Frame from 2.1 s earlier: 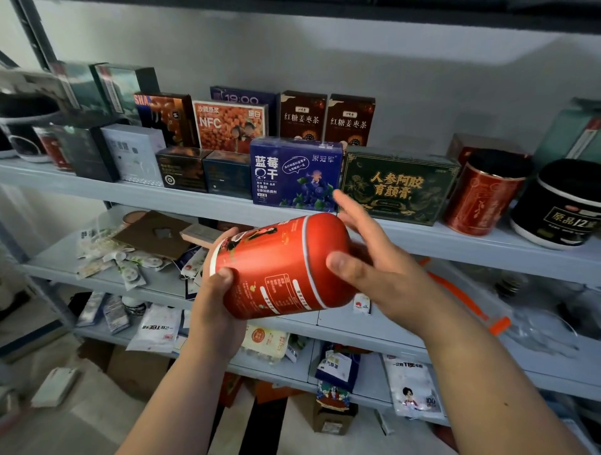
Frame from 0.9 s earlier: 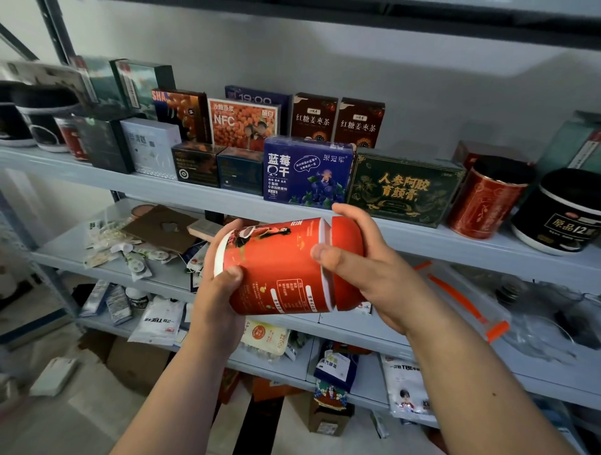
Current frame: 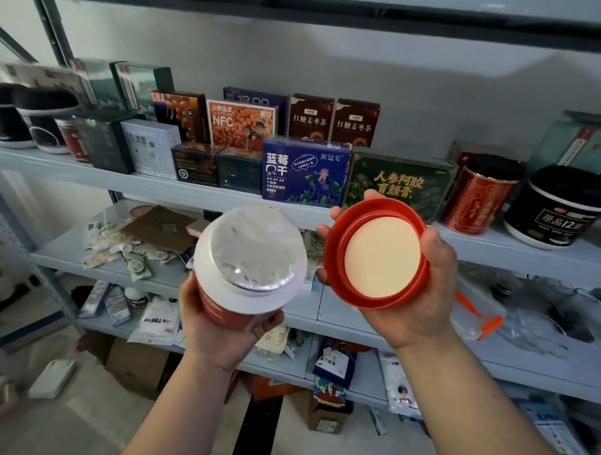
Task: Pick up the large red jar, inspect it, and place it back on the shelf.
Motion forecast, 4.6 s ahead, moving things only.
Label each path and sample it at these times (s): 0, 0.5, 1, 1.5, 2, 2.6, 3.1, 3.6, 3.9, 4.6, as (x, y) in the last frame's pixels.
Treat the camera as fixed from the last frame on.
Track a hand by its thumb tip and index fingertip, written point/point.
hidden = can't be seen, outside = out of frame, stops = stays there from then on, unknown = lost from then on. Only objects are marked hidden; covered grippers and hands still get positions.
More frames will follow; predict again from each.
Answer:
large red jar: (248, 267) (258, 264) (267, 268) (264, 272) (267, 263) (261, 266) (272, 259) (306, 250) (355, 221) (467, 73)
red jar lid: (377, 252) (376, 261) (342, 266) (333, 273) (338, 257) (326, 268) (333, 257) (366, 244) (411, 212) (506, 59)
left hand: (205, 273)/(258, 252) (208, 251)/(247, 229) (222, 254)/(245, 216) (222, 254)/(246, 224) (229, 263)/(233, 219) (213, 263)/(222, 214) (232, 257)/(238, 215) (271, 246)/(268, 209) (353, 257)/(321, 180) (416, 130)/(414, 81)
right hand: (403, 222)/(351, 195) (353, 273)/(362, 191) (305, 298)/(324, 211) (298, 310)/(312, 222) (320, 237)/(319, 211) (316, 239)/(298, 229) (325, 277)/(322, 200) (352, 247)/(356, 199) (403, 188)/(368, 202) (462, 115)/(521, 9)

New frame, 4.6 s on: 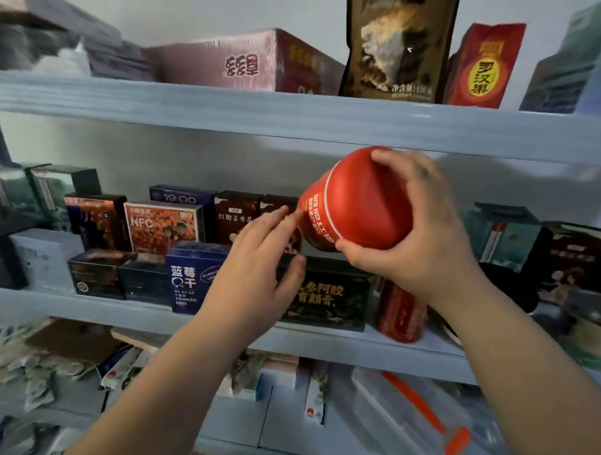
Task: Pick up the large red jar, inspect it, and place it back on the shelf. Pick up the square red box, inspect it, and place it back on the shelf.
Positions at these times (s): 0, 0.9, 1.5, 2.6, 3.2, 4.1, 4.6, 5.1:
large red jar: (340, 206) (334, 246) (328, 230) stops
red jar lid: (369, 198) (333, 220) hidden (336, 217) stops
square red box: (399, 247) (399, 247) (399, 247) (459, 207) (509, 218) (523, 384) (518, 397) (547, 412)
left hand: (305, 256)/(300, 205) (328, 268)/(318, 221) (409, 234)/(405, 203) (436, 243)/(460, 167) (484, 275)/(514, 169) outside/(452, 321) (506, 440)/(441, 367) (476, 433)/(500, 431)
right hand: (338, 251)/(371, 155) (337, 233)/(324, 207) (416, 227)/(404, 185) (492, 224)/(490, 171) (569, 234)/(530, 181) (573, 414)/(540, 370) (597, 447)/outside outside/(582, 399)

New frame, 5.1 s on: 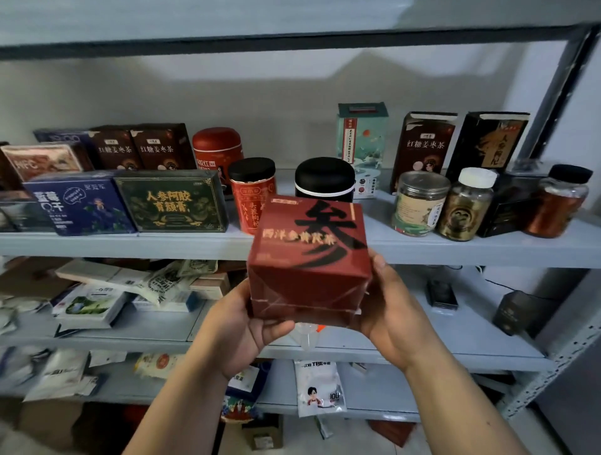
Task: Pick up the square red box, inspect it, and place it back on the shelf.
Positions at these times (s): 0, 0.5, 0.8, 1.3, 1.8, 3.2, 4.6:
square red box: (310, 258) (311, 253) (306, 260) (299, 271) (304, 302) (373, 121) (285, 158)
left hand: (259, 281)/(285, 279) (253, 253)/(285, 259) (256, 269)/(294, 269) (251, 260)/(300, 263) (298, 310)/(321, 309) (288, 138)/(280, 102) (351, 199)/(349, 173)
right hand: (365, 248)/(340, 245) (357, 270)/(370, 232) (346, 269)/(362, 223) (356, 290)/(353, 257) (366, 295)/(357, 233) (387, 187)/(385, 99) (316, 140)/(304, 126)

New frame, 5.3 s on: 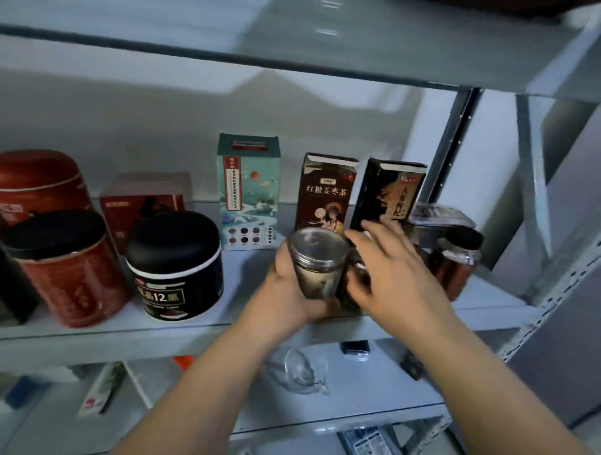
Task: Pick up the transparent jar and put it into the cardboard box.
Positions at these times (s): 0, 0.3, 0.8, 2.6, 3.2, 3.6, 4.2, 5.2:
transparent jar: (318, 267) (310, 267) (287, 252) (295, 262) (300, 261) (303, 260) (319, 296) (298, 299)
clear jar lid: (318, 246) (308, 237) (283, 221) (298, 227) (302, 226) (328, 239) (356, 293) (335, 297)
left hand: (341, 307)/(292, 237) (325, 292)/(293, 251) (282, 261)/(266, 232) (261, 251)/(272, 247) (272, 240)/(283, 248) (268, 238)/(292, 246) (299, 279)/(305, 253) (256, 280)/(272, 261)
right hand: (352, 279)/(350, 233) (368, 288)/(362, 243) (281, 284)/(298, 237) (324, 241)/(312, 228) (322, 252)/(306, 236) (306, 295)/(337, 245) (348, 280)/(342, 256) (330, 330)/(324, 253)

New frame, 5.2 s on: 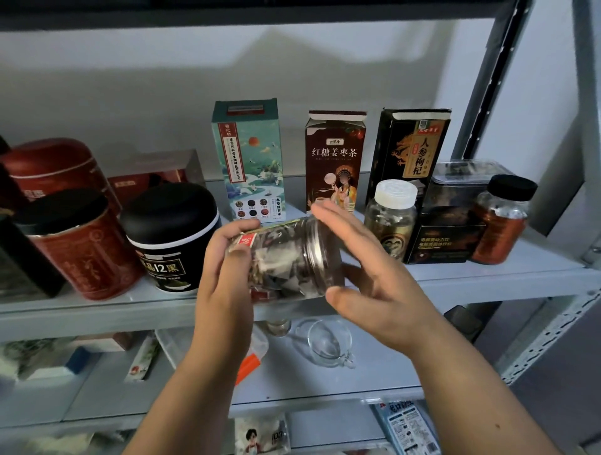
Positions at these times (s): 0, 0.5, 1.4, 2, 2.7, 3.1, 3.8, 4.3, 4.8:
transparent jar: (286, 261) (283, 258) (287, 284) (287, 282) (290, 267) (290, 285) (268, 274) (268, 300) (261, 301)
clear jar lid: (325, 256) (357, 250) (339, 272) (348, 263) (336, 265) (332, 288) (309, 270) (305, 298) (300, 300)
left hand: (246, 244)/(263, 224) (244, 243)/(275, 235) (244, 250)/(268, 239) (243, 251)/(265, 239) (237, 242)/(262, 236) (249, 244)/(279, 244) (221, 248)/(242, 230) (231, 247)/(260, 263) (219, 249)/(251, 255)
right hand: (322, 293)/(312, 209) (332, 286)/(338, 216) (303, 295)/(321, 231) (325, 290)/(334, 232) (305, 289)/(325, 220) (295, 309)/(304, 243) (301, 312)/(290, 232) (289, 341)/(273, 280) (284, 335)/(279, 270)

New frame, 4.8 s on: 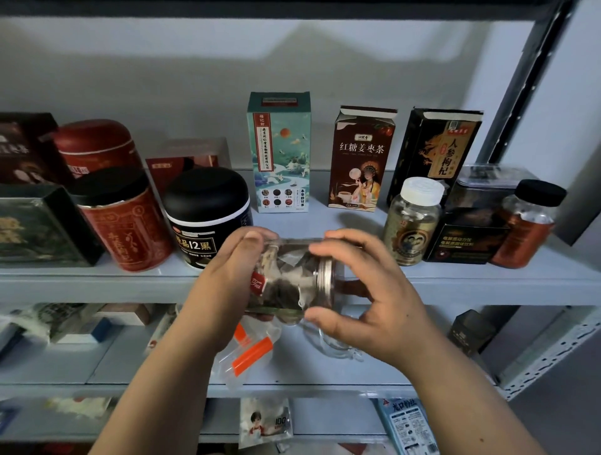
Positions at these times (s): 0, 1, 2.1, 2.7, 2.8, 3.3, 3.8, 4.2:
transparent jar: (291, 281) (284, 274) (228, 281) (286, 306) (320, 336) outside hidden hidden
clear jar lid: (329, 281) (324, 271) (275, 280) (321, 277) (357, 300) outside hidden hidden
left hand: (254, 230)/(282, 239) (244, 242)/(266, 229) (195, 251)/(217, 232) (240, 275)/(278, 275) (270, 306)/(315, 308) outside outside unknown
right hand: (312, 313)/(311, 252) (293, 271)/(281, 225) (258, 294)/(264, 235) (290, 329)/(333, 271) (331, 362)/(368, 300) outside unknown

